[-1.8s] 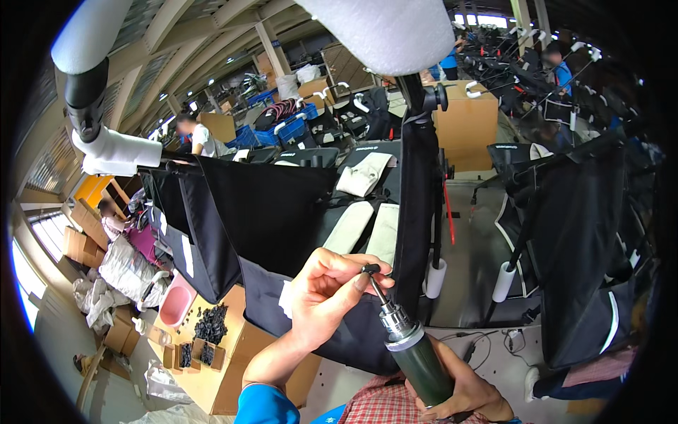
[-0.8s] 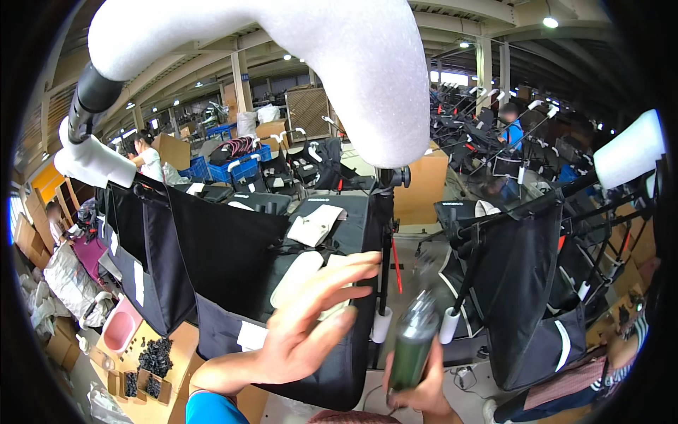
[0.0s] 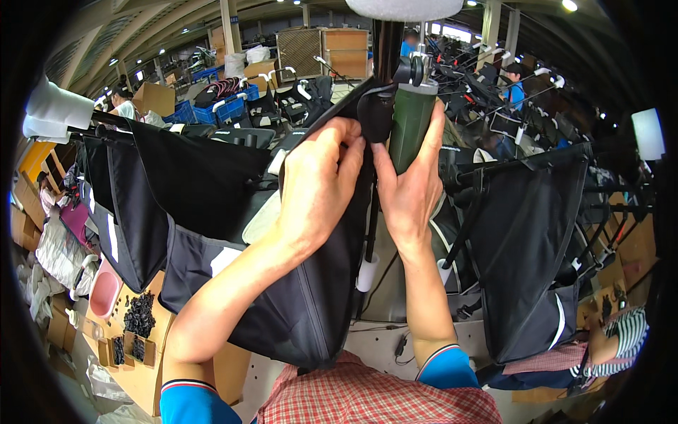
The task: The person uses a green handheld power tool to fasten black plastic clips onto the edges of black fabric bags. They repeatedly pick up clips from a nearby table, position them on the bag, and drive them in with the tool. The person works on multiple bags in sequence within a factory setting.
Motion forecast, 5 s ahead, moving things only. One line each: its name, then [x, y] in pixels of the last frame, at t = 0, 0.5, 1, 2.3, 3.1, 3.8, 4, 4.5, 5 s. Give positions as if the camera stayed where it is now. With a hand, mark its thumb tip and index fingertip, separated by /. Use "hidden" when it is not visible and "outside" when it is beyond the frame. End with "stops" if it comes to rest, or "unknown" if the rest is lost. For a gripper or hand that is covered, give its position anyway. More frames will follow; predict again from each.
green power screwdriver: [410, 122] [429, 123] [427, 129] [434, 242] [390, 257] [381, 252] [385, 252] [417, 199] hidden
black fabric bag on stroller frame: [254, 223] [263, 225] [259, 219] [258, 211] [246, 209] [250, 216] [253, 217] [219, 238] [133, 251]
small black plastic clip: hidden hidden hidden [434, 118] [385, 139] [383, 126] [383, 130] hidden hidden
left hand: [355, 145]/[350, 137] [380, 143]/[376, 138] [374, 146]/[370, 140] [373, 136]/[388, 117] [371, 138]/[380, 108] [372, 133]/[384, 116] [375, 132]/[387, 118] [316, 328]/[309, 291] [221, 307]/[235, 293]
right hand: [378, 146]/[442, 106] [407, 137]/[450, 99] [405, 141]/[446, 102] [411, 308]/[441, 207] [365, 304]/[386, 239] [353, 291]/[380, 232] [360, 293]/[388, 225] [404, 214]/[413, 197] [357, 199]/[371, 182]

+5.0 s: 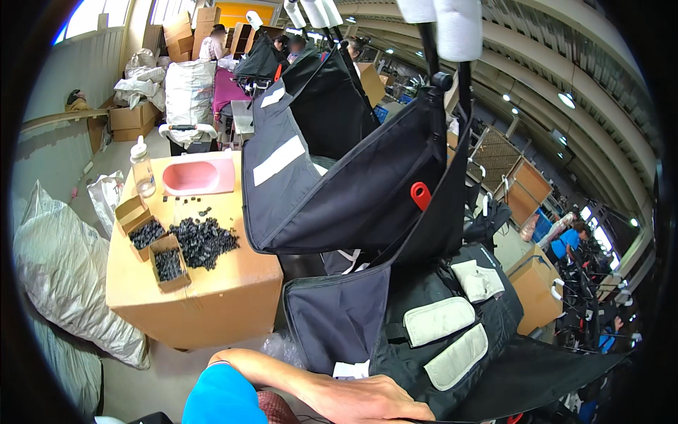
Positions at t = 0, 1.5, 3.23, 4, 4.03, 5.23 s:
green power screwdriver: hidden outside [262, 362] [232, 321] [232, 322] [230, 330]
black fabric bag on stroller frame: [424, 334] [282, 144] stops
left hand: outside outside [234, 219]/[237, 218] [235, 250]/[242, 255] [236, 249]/[242, 254] [232, 262]/[234, 266]
right hand: [497, 369]/[514, 364] outside [273, 363]/[251, 365] [217, 341]/[238, 314] [216, 342]/[238, 315] [202, 360]/[245, 315]

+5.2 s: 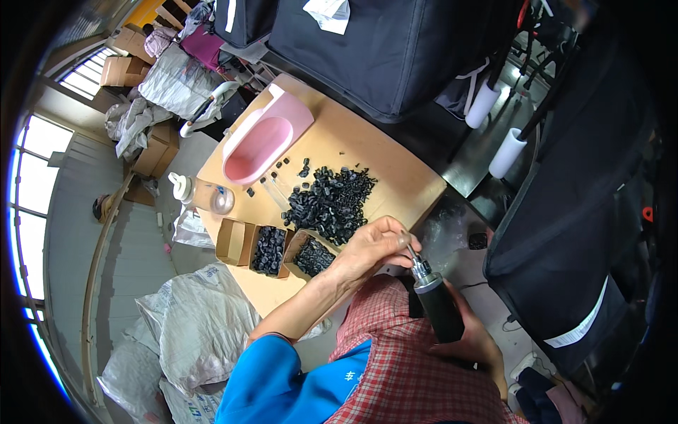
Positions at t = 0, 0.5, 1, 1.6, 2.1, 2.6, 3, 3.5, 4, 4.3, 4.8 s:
green power screwdriver: [438, 305] [432, 303] [423, 305] [446, 330] [555, 402] [580, 398] [579, 395] hidden hidden hidden hidden
black fabric bag on stroller frame: [567, 233] [567, 233] [567, 233] [567, 233] [580, 215] [556, 192] [602, 198] [620, 194] [651, 178] [656, 172] hidden
small black plastic clip: hidden hidden [374, 215] [527, 303] [600, 348] [618, 349] [606, 353] hidden hidden hidden hidden
small black screw: [405, 234] [399, 233] [381, 229] hidden hidden hidden hidden hidden hidden hidden hidden
left hand: [403, 235]/[404, 234] [353, 181]/[347, 173] [367, 209]/[376, 207] [404, 278]/[425, 238] [614, 281]/[634, 288] [626, 231]/[617, 222] [591, 316]/[604, 299] unknown
right hand: [426, 353]/[444, 278] [425, 351]/[439, 280] [417, 355]/[423, 281] [430, 381]/[459, 293] outside/[568, 378] outside/[591, 376] [564, 422]/[581, 390] unknown

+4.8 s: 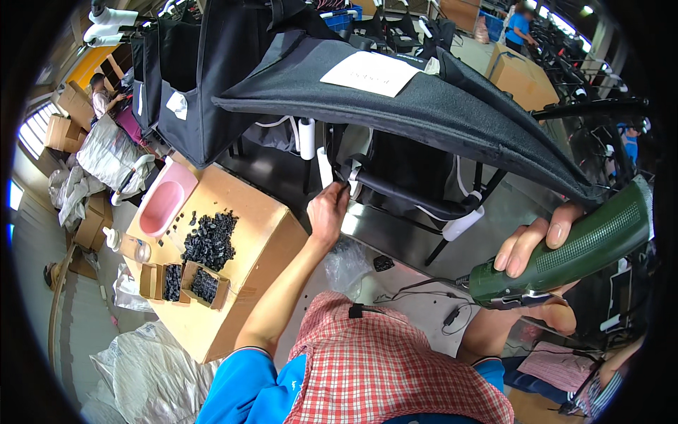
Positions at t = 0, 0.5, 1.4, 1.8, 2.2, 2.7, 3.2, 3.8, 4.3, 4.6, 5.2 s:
green power screwdriver: [567, 249] [572, 256] [581, 253] [583, 241] [587, 234] [587, 236] [585, 236] [583, 235] [585, 242] [583, 241] [576, 253]
black fabric bag on stroller frame: [392, 95] [404, 108] [397, 102] [413, 103] [415, 95] [410, 95] [410, 97] [412, 97] [414, 101] [413, 101] [430, 118]
left hand: [347, 194]/[342, 194] [365, 316]/[363, 313] [387, 282]/[388, 285] [432, 205]/[436, 194] [449, 166]/[448, 158] [446, 158]/[442, 153] [461, 163]/[458, 160] [464, 156]/[465, 147] [472, 162]/[472, 150] [478, 161]/[475, 152] [488, 184]/[486, 172]
right hand: [538, 346]/[577, 223] [550, 345]/[580, 223] [548, 355]/[571, 236] [560, 323]/[572, 214] [563, 325]/[585, 196] [568, 325]/[585, 194] [566, 326]/[579, 201] [560, 328]/[574, 216] [542, 328]/[566, 252] [545, 327]/[567, 247] [545, 321]/[555, 242]

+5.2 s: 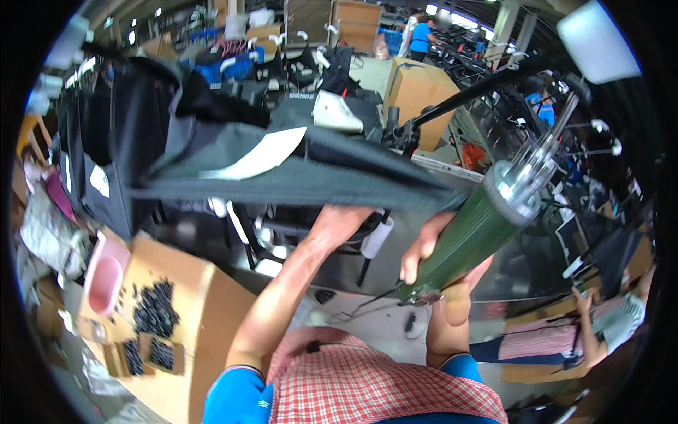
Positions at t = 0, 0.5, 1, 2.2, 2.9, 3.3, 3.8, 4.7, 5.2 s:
green power screwdriver: [471, 235] [418, 240] [422, 241] [470, 248] [450, 266] [460, 251] [482, 207] [503, 160] [499, 141]
black fabric bag on stroller frame: [297, 159] [267, 202] [275, 210] [251, 215] [263, 214] [290, 194] [281, 203] [313, 211] [294, 192]
small black plastic clip: [578, 87] [469, 193] [449, 178] [487, 150] [468, 185] [473, 159] [502, 109] hidden hidden
left hand: [377, 198]/[375, 187] [293, 256]/[293, 250] [296, 310]/[297, 305] [250, 180]/[239, 179] [282, 112]/[280, 114] [388, 53]/[379, 50] [483, 99]/[474, 94] [506, 114]/[507, 94] [473, 99]/[478, 72]
right hand: [461, 305]/[444, 233] [392, 249]/[412, 232] [395, 254]/[421, 226] [475, 260]/[456, 227] [451, 272]/[445, 247] [457, 263]/[452, 245] [484, 213]/[477, 195] [528, 141]/[491, 112] [507, 146]/[488, 109]

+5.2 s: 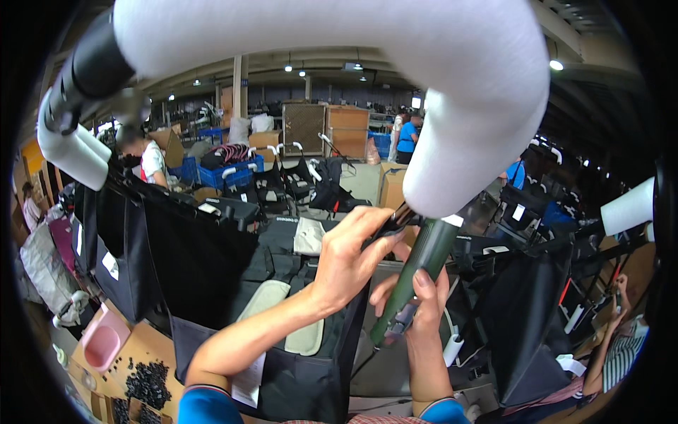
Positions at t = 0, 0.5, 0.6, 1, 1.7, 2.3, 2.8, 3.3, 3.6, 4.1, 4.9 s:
green power screwdriver: [421, 267] [419, 343] [416, 344] [409, 342] [393, 352] [394, 368] [311, 387] outside [273, 423] outside outside
black fabric bag on stroller frame: [270, 313] [266, 310] [267, 312] [268, 312] [264, 307] [275, 325] [248, 354] stops
small black plastic clip: hidden [406, 255] [397, 253] [390, 242] [393, 244] hidden hidden hidden hidden hidden hidden
left hand: [393, 238]/[395, 214] [386, 249]/[399, 222] [383, 245]/[395, 218] [378, 242]/[388, 218] [384, 240]/[388, 216] [387, 241]/[392, 211] [128, 408]/[130, 403] [147, 411]/[147, 407] stops
right hand: [421, 273]/[415, 238] [396, 392]/[424, 312] [396, 395]/[417, 313] [386, 392]/[413, 308] [381, 397]/[377, 333] [398, 400]/[386, 363] [342, 404]/[306, 391] outside/[279, 411] outside outside outside

